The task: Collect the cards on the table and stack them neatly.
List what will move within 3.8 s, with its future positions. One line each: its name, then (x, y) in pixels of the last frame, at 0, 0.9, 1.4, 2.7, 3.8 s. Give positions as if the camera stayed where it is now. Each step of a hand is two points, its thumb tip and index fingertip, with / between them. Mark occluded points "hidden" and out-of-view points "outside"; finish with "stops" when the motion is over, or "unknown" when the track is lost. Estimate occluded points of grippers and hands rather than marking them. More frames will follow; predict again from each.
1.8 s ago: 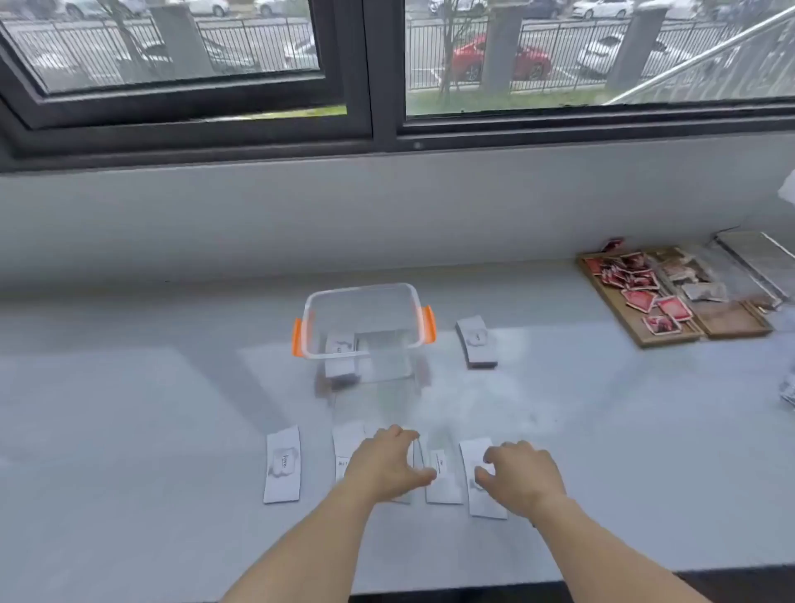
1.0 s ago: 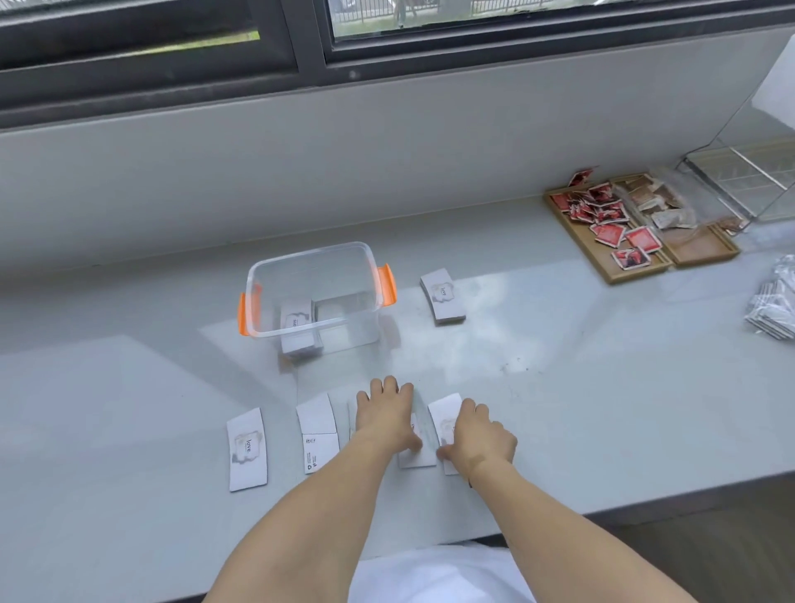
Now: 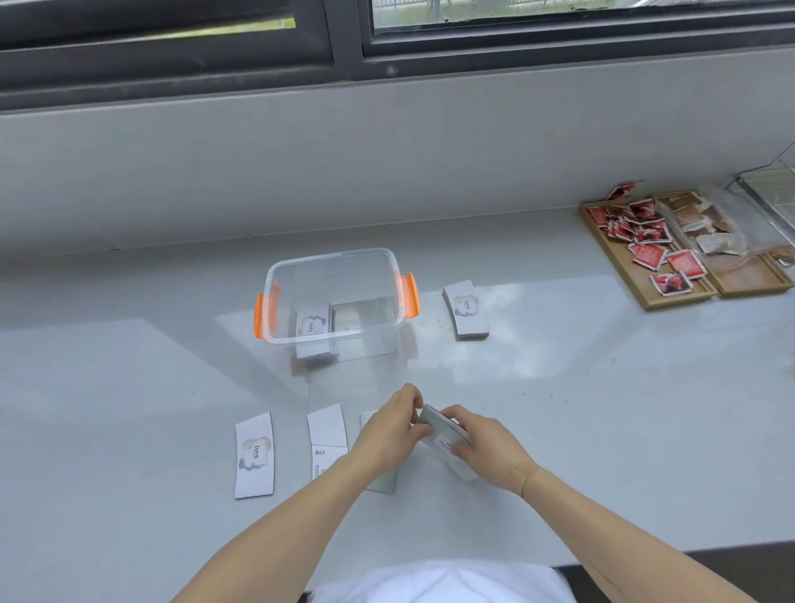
white printed card: (447, 439) (442, 420) (447, 424) (446, 416) (417, 437)
left hand: (428, 425)/(421, 410) (432, 441)/(432, 408) (366, 472)/(397, 408) (412, 408)/(439, 401) (403, 441)/(403, 432)
right hand: (456, 442)/(437, 419) (462, 434)/(460, 427) (460, 427)/(458, 423) (456, 448)/(463, 387) (432, 454)/(432, 445)

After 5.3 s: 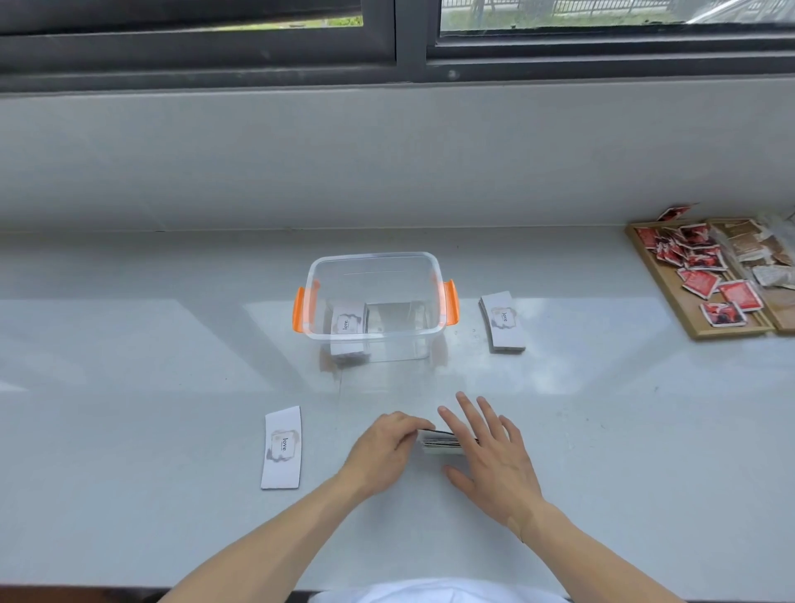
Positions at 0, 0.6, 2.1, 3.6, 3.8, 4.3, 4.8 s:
white card with floral logo: (282, 448) (282, 448) (349, 430) hidden hidden hidden hidden
left hand: (409, 433)/(432, 428) (438, 469)/(463, 440) (327, 419)/(329, 417) (439, 438)/(438, 426) (431, 433)/(446, 413) (449, 472)/(452, 413) (438, 465)/(456, 408)
right hand: (448, 472)/(446, 410) (454, 464)/(445, 418) (449, 467)/(446, 416) (452, 449)/(446, 435) (440, 442)/(442, 438) (444, 447)/(436, 442) (445, 454)/(454, 438)

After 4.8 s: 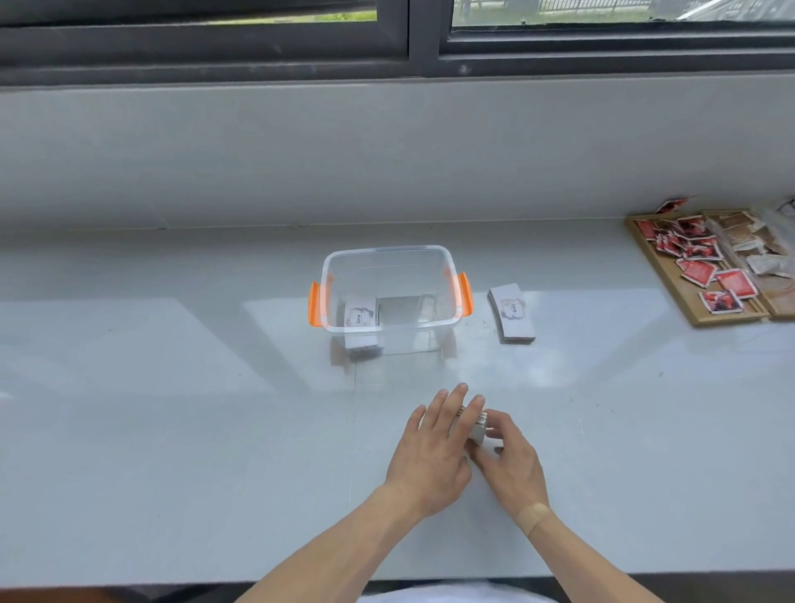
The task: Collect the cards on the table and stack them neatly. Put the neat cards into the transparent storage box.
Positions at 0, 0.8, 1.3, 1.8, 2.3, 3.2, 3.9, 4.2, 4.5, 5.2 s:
white printed card: (475, 426) (515, 416) (528, 328) (510, 297) (508, 301) hidden hidden hidden hidden hidden
stack of cards: (512, 312) (512, 312) (512, 312) (512, 312) (514, 312) (531, 360) (419, 444) (391, 426) (385, 424) (379, 424)
left hand: (460, 451)/(477, 396) (494, 417)/(495, 410) (512, 333)/(510, 327) (498, 301)/(502, 295) (502, 304)/(500, 308) (519, 374)/(513, 382) (409, 463)/(408, 427) (379, 441)/(379, 404) (369, 439)/(371, 418) (313, 405)/(294, 372)
right hand: (466, 441)/(474, 425) (527, 419)/(530, 409) (537, 331)/(542, 321) (519, 297)/(521, 290) (514, 305)/(536, 294) (532, 371)/(543, 354) (438, 454)/(417, 431) (406, 443)/(390, 412) (399, 442)/(384, 415) (388, 445)/(393, 420)

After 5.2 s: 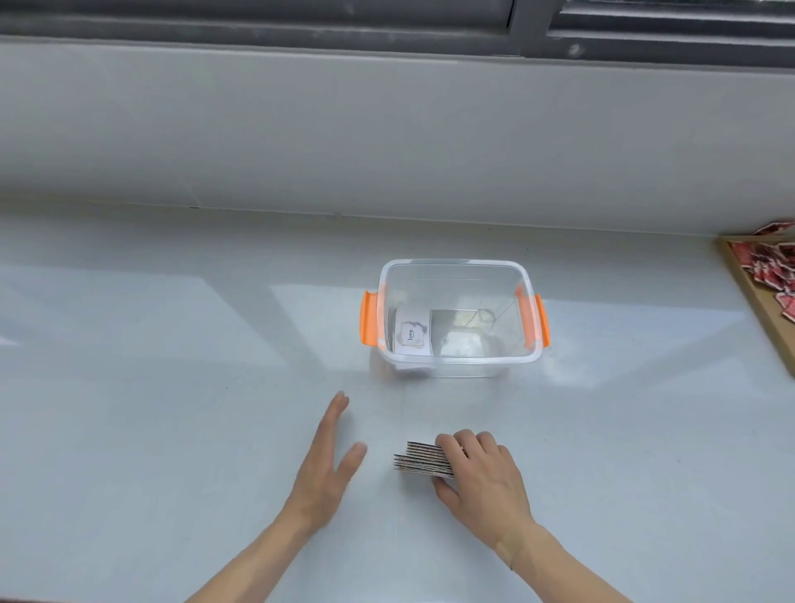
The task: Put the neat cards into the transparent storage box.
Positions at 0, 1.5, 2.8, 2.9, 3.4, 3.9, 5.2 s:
stack of cards: (429, 459) (471, 460) (439, 463) (435, 465) (435, 446) (440, 446) (451, 452)
left hand: (363, 440)/(339, 394) (433, 477)/(449, 434) (429, 480)/(434, 445) (428, 479)/(434, 445) (426, 464)/(422, 428) (430, 460)/(438, 430) (458, 481)/(443, 409)
right hand: (440, 486)/(446, 458) (523, 479)/(550, 412) (444, 498)/(440, 430) (440, 504)/(436, 448) (429, 476)/(436, 440) (429, 464)/(439, 443) (424, 466)/(430, 440)

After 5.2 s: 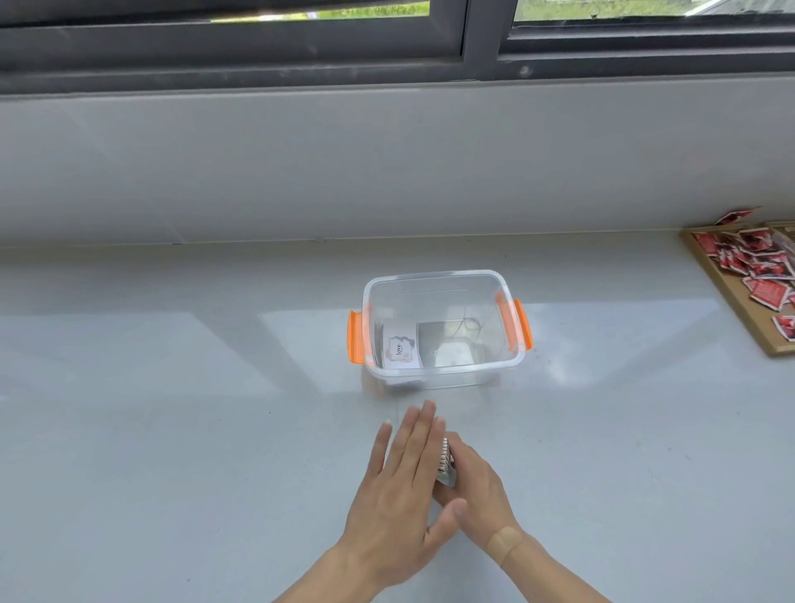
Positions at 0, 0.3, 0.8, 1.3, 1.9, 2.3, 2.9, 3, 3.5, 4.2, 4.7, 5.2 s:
stack of cards: (442, 459) (448, 465) (430, 451) (432, 456) (446, 468) (468, 466) (446, 319) (446, 318) (464, 333) (469, 336) (472, 337) (474, 341)
left hand: (455, 489)/(434, 419) (459, 490)/(447, 427) (427, 431)/(431, 410) (416, 440)/(438, 435) (427, 439)/(454, 443) (450, 462)/(452, 446) (428, 314)/(427, 319) (432, 308)/(425, 317) (455, 325)/(445, 332) (462, 335)/(461, 342) (462, 344)/(460, 345) (455, 331)/(435, 329)
right hand: (423, 479)/(426, 452) (430, 481)/(427, 444) (419, 468)/(428, 438) (422, 474)/(432, 444) (435, 469)/(448, 452) (452, 466)/(449, 434) (500, 297)/(511, 258) (485, 301)/(492, 262) (470, 312)/(479, 267) (470, 314)/(482, 267) (478, 309)/(493, 267) (496, 305)/(500, 283)

